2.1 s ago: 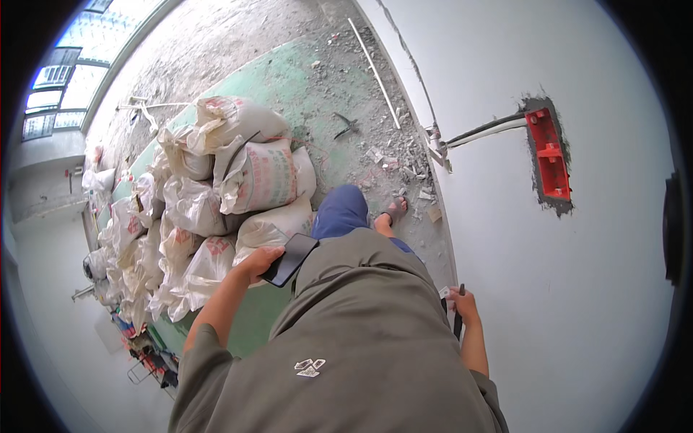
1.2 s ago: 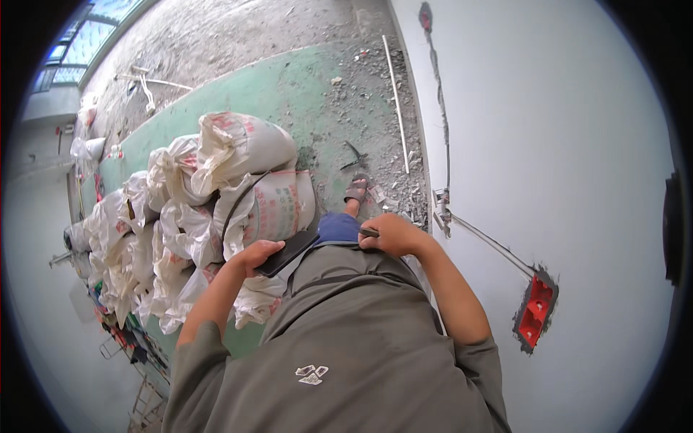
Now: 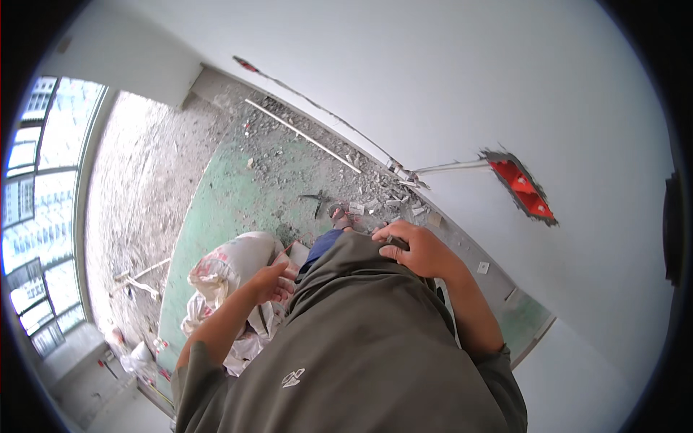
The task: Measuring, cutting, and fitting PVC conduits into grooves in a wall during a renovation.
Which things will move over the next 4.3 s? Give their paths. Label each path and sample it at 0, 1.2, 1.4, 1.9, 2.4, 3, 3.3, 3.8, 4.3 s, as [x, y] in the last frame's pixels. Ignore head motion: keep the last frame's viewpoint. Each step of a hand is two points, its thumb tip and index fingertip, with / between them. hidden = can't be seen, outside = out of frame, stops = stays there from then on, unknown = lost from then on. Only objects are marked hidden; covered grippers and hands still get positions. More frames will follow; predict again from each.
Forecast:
pliers with black and red handles: [397, 244] [339, 203] [320, 177] [324, 175] [349, 174] [376, 160] [380, 160] stops
left hand: [289, 267]/[291, 280] [324, 165]/[320, 167] [321, 177]/[313, 180] [323, 178]/[318, 179] [356, 177]/[347, 179] [384, 160]/[376, 162] [388, 158]/[380, 162] [381, 158]/[371, 156] [374, 170]/[368, 164]
right hand: [385, 250]/[380, 237] [320, 206]/[315, 204] [295, 178]/[295, 180] [300, 180]/[299, 180] [333, 174]/[330, 175] [369, 162]/[364, 159] [374, 162]/[367, 159] [367, 152]/[364, 150] [363, 151]/[360, 154]

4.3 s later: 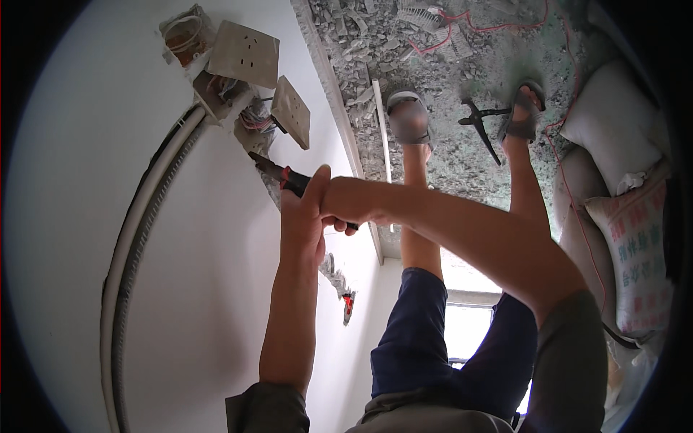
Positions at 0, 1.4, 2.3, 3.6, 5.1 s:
pliers with black and red handles: [290, 180] [298, 176] [295, 178] [308, 181] [319, 194]
left hand: [327, 169]/[329, 193] [314, 167]/[332, 187] [327, 166]/[335, 191] [302, 164]/[316, 167] [331, 181]/[339, 188]
right hand: [318, 213]/[329, 219] [332, 214]/[326, 220] [324, 219]/[333, 222] [324, 208]/[329, 222] [353, 222]/[363, 209]

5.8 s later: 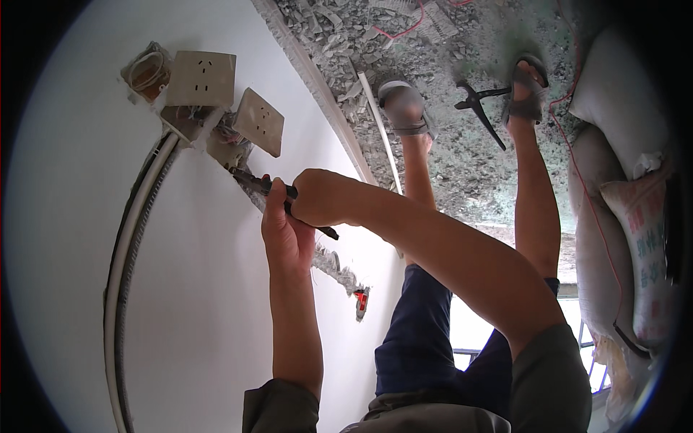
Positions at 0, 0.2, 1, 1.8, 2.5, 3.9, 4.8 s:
pliers with black and red handles: [277, 193] [277, 194] [271, 187] [271, 188] [276, 200] [342, 218] [275, 205]
left hand: [272, 181]/[283, 183] [273, 181]/[285, 191] [288, 174]/[307, 179] [275, 197]/[290, 174] [262, 184]/[283, 178] [335, 207]/[340, 198] [274, 195]/[280, 200]
right hand: [305, 221]/[308, 221] [298, 220]/[298, 223] [309, 220]/[313, 216] [294, 229]/[308, 211] [293, 219]/[291, 227] [357, 251]/[361, 241] [291, 228]/[297, 235]

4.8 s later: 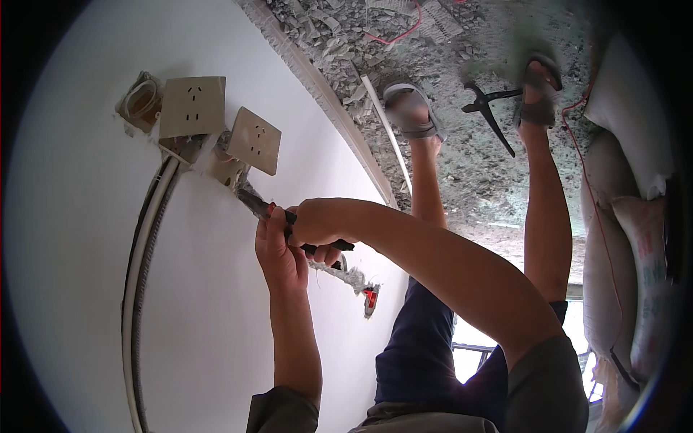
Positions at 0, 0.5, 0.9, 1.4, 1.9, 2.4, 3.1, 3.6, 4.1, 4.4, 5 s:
pliers with black and red handles: [277, 218] [274, 210] [275, 210] [272, 211] [307, 218] [276, 207] [276, 200] [277, 202] [275, 201] stops
left hand: [275, 210]/[282, 213] [269, 200]/[279, 203] [267, 199]/[278, 200] [263, 205]/[278, 203] [316, 216]/[327, 212] [262, 204]/[283, 190] [259, 201]/[275, 182] [264, 200]/[272, 182] [262, 198]/[268, 177] [264, 191]/[266, 178] [265, 204]/[286, 178]
right hand: [292, 239]/[299, 245] [288, 231]/[294, 235] [286, 236]/[288, 230] [289, 243]/[294, 252] [323, 244]/[337, 233] [303, 237]/[308, 239] [310, 219]/[316, 208] [333, 211]/[321, 181] [326, 209]/[319, 180] [316, 191]/[318, 174] [333, 219]/[328, 188]

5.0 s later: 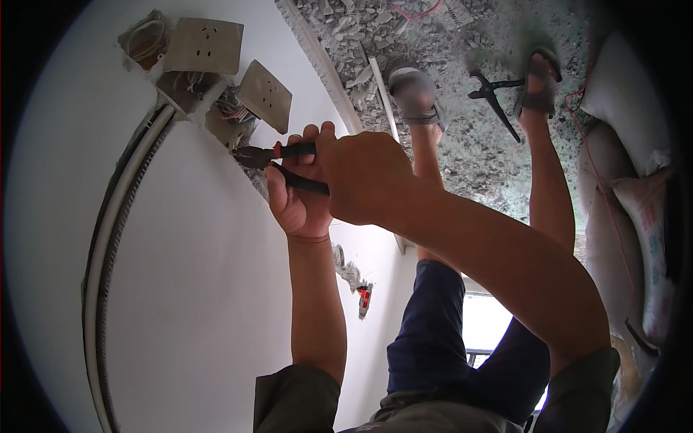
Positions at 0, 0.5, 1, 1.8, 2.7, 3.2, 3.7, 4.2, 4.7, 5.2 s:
pliers with black and red handles: [279, 161] [294, 177] [285, 171] [280, 155] [271, 144] [273, 150] [278, 154] [278, 149] [274, 154] [287, 155]
left hand: [271, 166]/[298, 139] [315, 171]/[319, 157] [293, 161]/[303, 165] [275, 153]/[306, 153] [275, 128]/[290, 124] [262, 152]/[289, 134] [281, 147]/[305, 146] [288, 154]/[313, 122] [285, 167]/[304, 129] [308, 164]/[313, 143]
right hand: [348, 190]/[342, 157] [340, 213]/[353, 191] [325, 219]/[335, 223] [321, 184]/[339, 190] [336, 142]/[332, 116] [349, 178]/[354, 153] [324, 208]/[341, 186] [334, 176]/[346, 139] [326, 186]/[335, 142] [326, 193]/[342, 143]

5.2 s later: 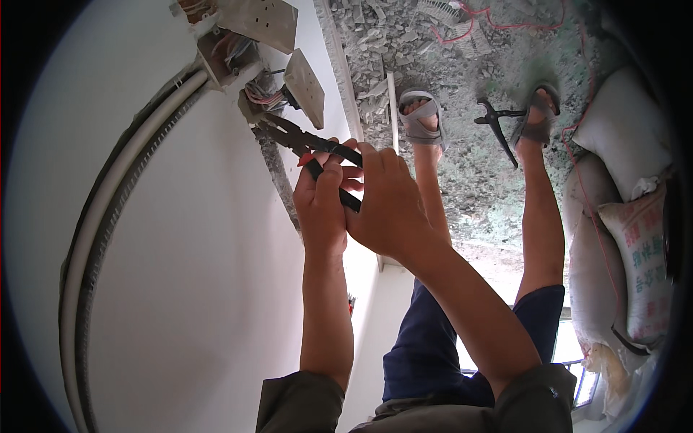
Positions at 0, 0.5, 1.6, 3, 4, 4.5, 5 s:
pliers with black and red handles: [310, 152] [309, 148] [297, 139] [282, 161] [434, 165] [451, 157] [485, 210]
short white conduit scrap: hidden hidden hidden [250, 106] [422, 85] hidden hidden
left hand: [331, 163]/[337, 143] [332, 159]/[338, 139] [294, 158]/[326, 134] [305, 172]/[316, 166] [419, 207]/[410, 184] [467, 187]/[434, 151] [461, 119]/[447, 100]
right hand: [345, 195]/[367, 147] [345, 189]/[372, 131] [344, 179]/[357, 159] [305, 214]/[325, 199] [433, 231]/[430, 230] [446, 219]/[430, 196] [487, 279]/[457, 247]

